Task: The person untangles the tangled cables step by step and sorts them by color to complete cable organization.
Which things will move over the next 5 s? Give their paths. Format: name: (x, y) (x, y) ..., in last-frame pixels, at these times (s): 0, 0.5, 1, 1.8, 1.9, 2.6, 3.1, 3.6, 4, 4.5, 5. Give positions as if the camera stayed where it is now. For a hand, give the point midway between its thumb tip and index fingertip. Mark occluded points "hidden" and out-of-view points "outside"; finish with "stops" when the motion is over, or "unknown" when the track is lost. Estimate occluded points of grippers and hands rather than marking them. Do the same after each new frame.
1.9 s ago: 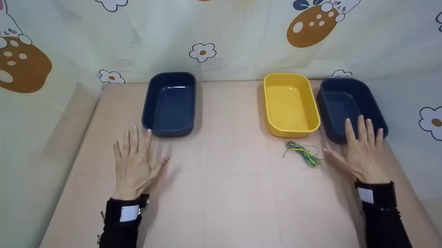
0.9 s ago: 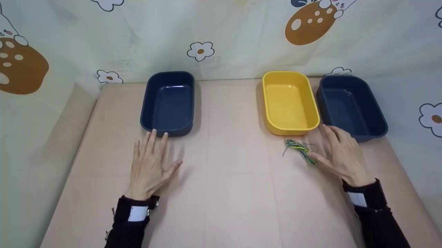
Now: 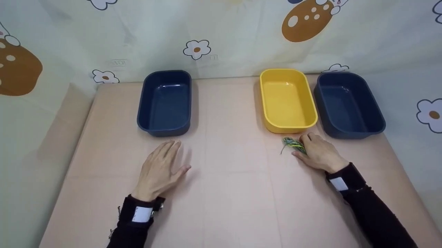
bundle of green, blue and yellow cables: (297, 145) (295, 144) (295, 140) (276, 123) (272, 125) (252, 132) (250, 135) (252, 132) (257, 123) stops
thin yellow cable: hidden hidden hidden hidden hidden hidden (247, 139) (257, 147) stops
left hand: (182, 156) (184, 158) (188, 156) (220, 138) (226, 139) (246, 142) (246, 147) (246, 158) (241, 159) (249, 158) (245, 156)
right hand: (295, 150) (298, 148) (296, 145) (279, 126) (274, 127) (251, 133) (250, 135) (254, 133) (259, 126) stops

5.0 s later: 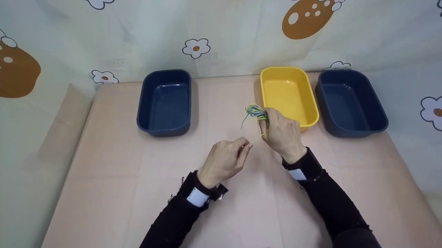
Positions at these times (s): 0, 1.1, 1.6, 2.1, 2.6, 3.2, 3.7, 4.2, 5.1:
bundle of green, blue and yellow cables: (258, 113) (277, 99) (283, 99) (293, 92) (299, 90) (319, 86) (315, 84) (315, 83) (309, 87)
thin yellow cable: (260, 137) (272, 134) (275, 139) (280, 129) (283, 132) (245, 130) (226, 104) (175, 86) (183, 102)
left hand: (246, 150) (251, 161) (251, 167) (252, 164) (251, 167) (226, 147) (202, 127) (161, 113) (161, 119)
right hand: (262, 117) (278, 104) (283, 103) (292, 98) (297, 95) (318, 92) (316, 91) (315, 91) (309, 92)

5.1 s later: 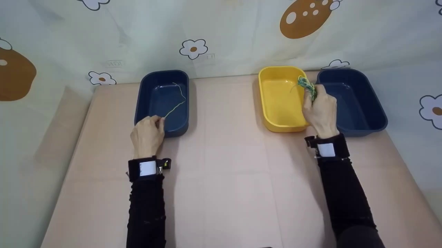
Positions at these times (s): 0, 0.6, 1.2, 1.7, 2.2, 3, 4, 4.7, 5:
bundle of green, blue and yellow cables: (308, 87) (300, 89) (298, 91) (297, 91) (282, 99) (244, 136) (241, 136) (248, 124) (250, 122)
left hand: (159, 121) (164, 124) (168, 125) (167, 123) (185, 113) (239, 140) (233, 144) (213, 134) (215, 136)
right hand: (308, 92) (301, 95) (298, 96) (298, 96) (283, 103) (246, 136) (247, 139) (255, 127) (256, 125)

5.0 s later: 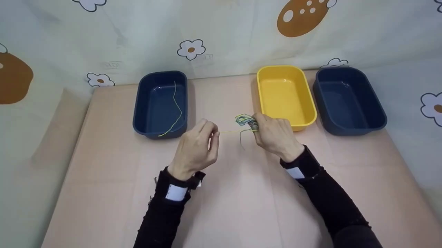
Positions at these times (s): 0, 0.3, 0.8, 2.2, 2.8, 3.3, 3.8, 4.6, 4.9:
bundle of green, blue and yellow cables: (249, 122) (251, 121) (253, 115) (267, 101) (273, 97) (277, 96) (280, 94) (302, 92) (298, 93)
thin yellow cable: (235, 132) (242, 135) (252, 138) (259, 131) (262, 128) (262, 129) (263, 128) (219, 136) (199, 125)
left hand: (212, 136) (219, 149) (226, 158) (223, 162) (222, 161) (222, 164) (219, 163) (193, 154) (181, 142)
right hand: (254, 125) (255, 125) (260, 119) (270, 104) (276, 100) (278, 100) (283, 99) (302, 100) (301, 101)

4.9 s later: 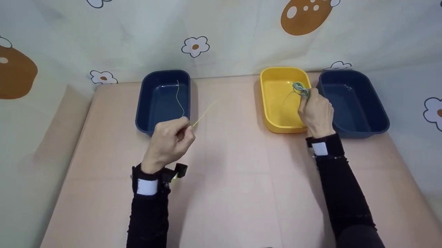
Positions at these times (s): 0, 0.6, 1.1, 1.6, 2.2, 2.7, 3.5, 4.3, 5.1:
bundle of green, blue and yellow cables: (302, 90) (301, 86) (301, 87) (296, 90) (294, 90) (292, 92) (272, 100) (239, 130) (235, 130)
thin yellow cable: (203, 114) (183, 96) (171, 92) (184, 104) (186, 101) stops
left hand: (184, 135) (164, 121) (155, 120) (159, 126) (159, 127) (158, 117) (213, 120) (237, 140) (233, 143)
right hand: (305, 97) (303, 94) (303, 94) (299, 96) (297, 95) (294, 98) (274, 105) (248, 135) (243, 137)

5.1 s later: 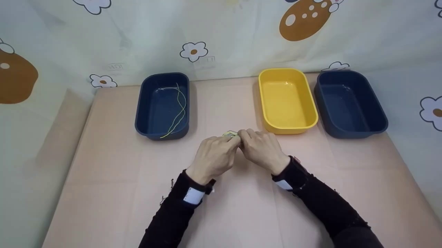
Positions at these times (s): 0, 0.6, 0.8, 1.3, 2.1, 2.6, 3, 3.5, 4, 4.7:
bundle of green, blue and yellow cables: (234, 134) (244, 124) (246, 123) (244, 126) (244, 127) (252, 119) (261, 108) (276, 99) (281, 96) (284, 94)
thin yellow cable: hidden (240, 136) (241, 135) (241, 138) (240, 137) (242, 131) (251, 128) (263, 125) (265, 130) (266, 128)
left hand: (232, 147) (222, 144) (221, 144) (222, 145) (223, 143) (219, 142) (223, 146) (228, 150) (230, 159) (227, 158)
right hand: (242, 140) (252, 129) (254, 127) (252, 129) (253, 131) (260, 124) (269, 115) (281, 105) (285, 103) (286, 102)

